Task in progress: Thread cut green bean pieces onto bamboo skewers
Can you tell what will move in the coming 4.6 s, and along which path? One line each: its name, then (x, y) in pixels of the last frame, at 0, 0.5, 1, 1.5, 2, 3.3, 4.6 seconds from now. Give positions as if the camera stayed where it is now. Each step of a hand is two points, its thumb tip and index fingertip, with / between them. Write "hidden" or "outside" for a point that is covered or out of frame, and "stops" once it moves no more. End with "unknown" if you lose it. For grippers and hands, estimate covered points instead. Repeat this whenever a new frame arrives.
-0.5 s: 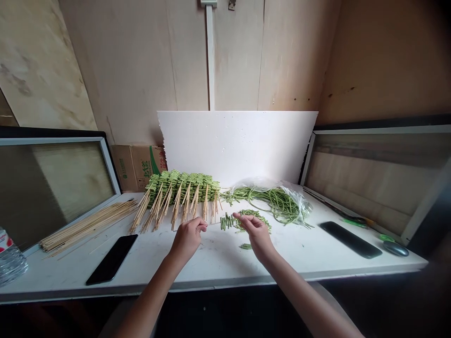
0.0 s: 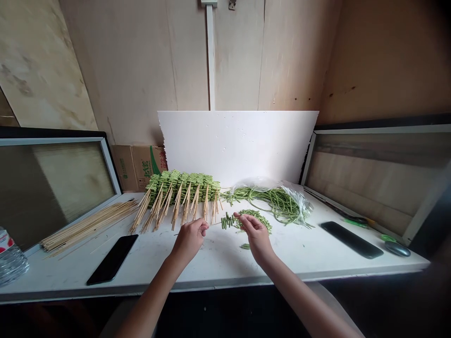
left hand: (201, 228)/(208, 232) (203, 229)/(207, 234) (202, 230)/(208, 232) (204, 230)/(209, 232) (203, 230)/(208, 232) (208, 223)/(210, 228) (210, 227)/(212, 233)
right hand: (242, 217)/(239, 218) (241, 217)/(239, 219) (240, 219)/(239, 221) (238, 220)/(236, 218) (237, 221)/(235, 219) (252, 211)/(249, 212) (251, 212)/(247, 215)

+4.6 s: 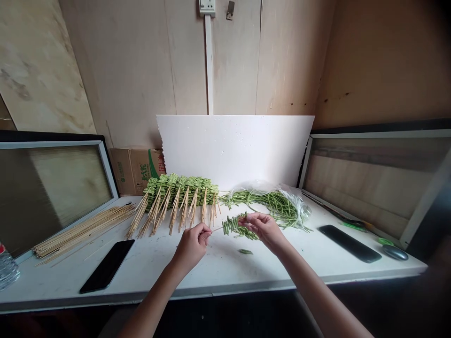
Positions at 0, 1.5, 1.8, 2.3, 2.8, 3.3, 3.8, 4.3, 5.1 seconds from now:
right hand: (248, 216)/(245, 219) (249, 212)/(245, 214) (249, 212)/(245, 213) (248, 213)/(245, 215) (246, 215)/(243, 216) (246, 215)/(244, 217) (246, 217)/(242, 218) (244, 217)/(239, 213) (243, 252)/(246, 252)

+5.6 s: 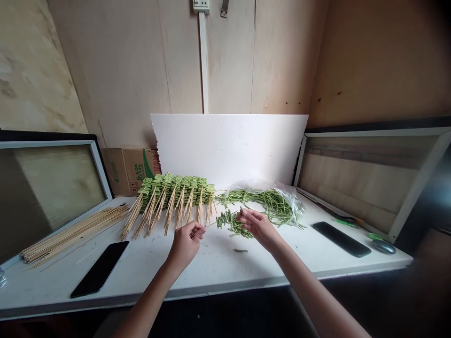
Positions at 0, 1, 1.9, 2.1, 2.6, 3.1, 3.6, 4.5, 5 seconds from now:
cut green bean piece: (241, 251) (241, 251) (241, 251) (241, 251) (241, 251) (235, 245) (241, 216) (238, 213) (236, 216)
left hand: (204, 228)/(204, 234) (204, 229)/(204, 235) (196, 230)/(202, 236) (198, 232)/(204, 238) (195, 227)/(200, 231) (196, 228)/(198, 232) (200, 228)/(202, 234) (199, 230)/(201, 236) (195, 232)/(201, 236)
right hand: (245, 212)/(241, 213) (243, 213)/(238, 213) (239, 216)/(237, 215) (238, 216)/(237, 216) (238, 220)/(233, 218) (236, 247)/(237, 246) (244, 213)/(241, 213) (241, 214)/(237, 215) (239, 217)/(237, 217)

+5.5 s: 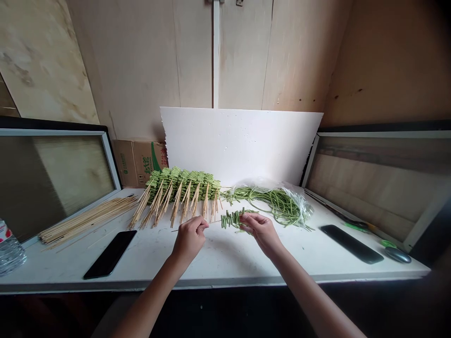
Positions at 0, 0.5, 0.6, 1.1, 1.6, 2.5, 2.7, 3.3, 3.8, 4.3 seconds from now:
bamboo skewer with green bean pieces: (222, 222) (218, 229) (216, 239) (217, 251) (217, 252) (215, 250) (215, 251) (212, 250) (212, 229) (221, 222)
cut green bean piece: hidden hidden hidden hidden hidden hidden hidden (234, 244) (235, 229) (244, 214)
left hand: (200, 226)/(207, 231) (203, 230)/(202, 236) (203, 237)/(202, 242) (219, 244)/(218, 247) (220, 250)/(225, 252) (205, 249)/(206, 253) (206, 249)/(206, 252) (202, 251)/(201, 253) (201, 230)/(198, 235) (210, 226)/(209, 228)
right hand: (244, 216)/(243, 217) (246, 211)/(241, 213) (240, 217)/(237, 221) (229, 248)/(227, 249) (230, 252)/(226, 249) (226, 253)/(226, 246) (229, 247)/(228, 244) (241, 248)/(237, 248) (236, 232)/(237, 235) (246, 217)/(244, 219)

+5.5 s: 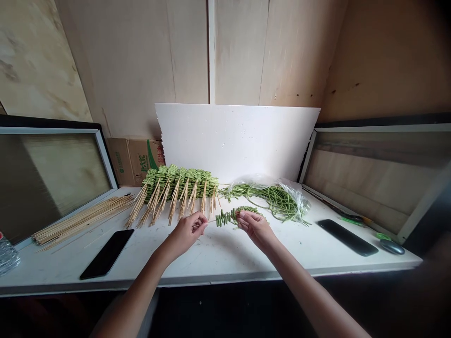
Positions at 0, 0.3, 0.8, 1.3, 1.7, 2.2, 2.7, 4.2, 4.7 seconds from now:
bamboo skewer with green bean pieces: (218, 220) (218, 220) (220, 220) (221, 220) (223, 222) (223, 223) (225, 220) (211, 210) (226, 218)
left hand: (209, 223)/(208, 227) (209, 224)/(207, 227) (210, 224)/(208, 228) (211, 225)/(210, 227) (213, 225)/(212, 228) (213, 227)/(212, 230) (216, 226)/(214, 228) (203, 216)/(201, 219) (217, 224)/(216, 227)
right hand: (241, 213)/(238, 214) (241, 214)/(239, 214) (240, 214)/(239, 215) (239, 215)/(238, 214) (246, 208)/(244, 211) (245, 210)/(242, 211) (234, 221)/(235, 224) (238, 213)/(234, 216) (234, 217)/(234, 226)

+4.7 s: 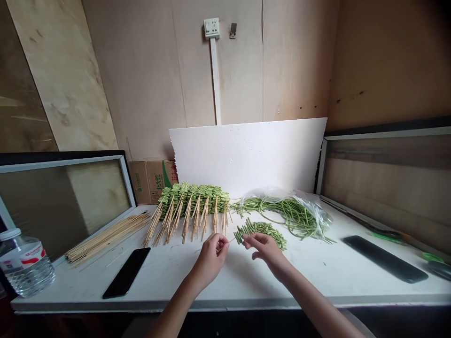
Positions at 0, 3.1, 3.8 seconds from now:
bamboo skewer with green bean pieces: (237, 237) hidden (163, 201)
right hand: (245, 235)/(247, 245) (271, 264)/(268, 263) (269, 267)/(266, 264)

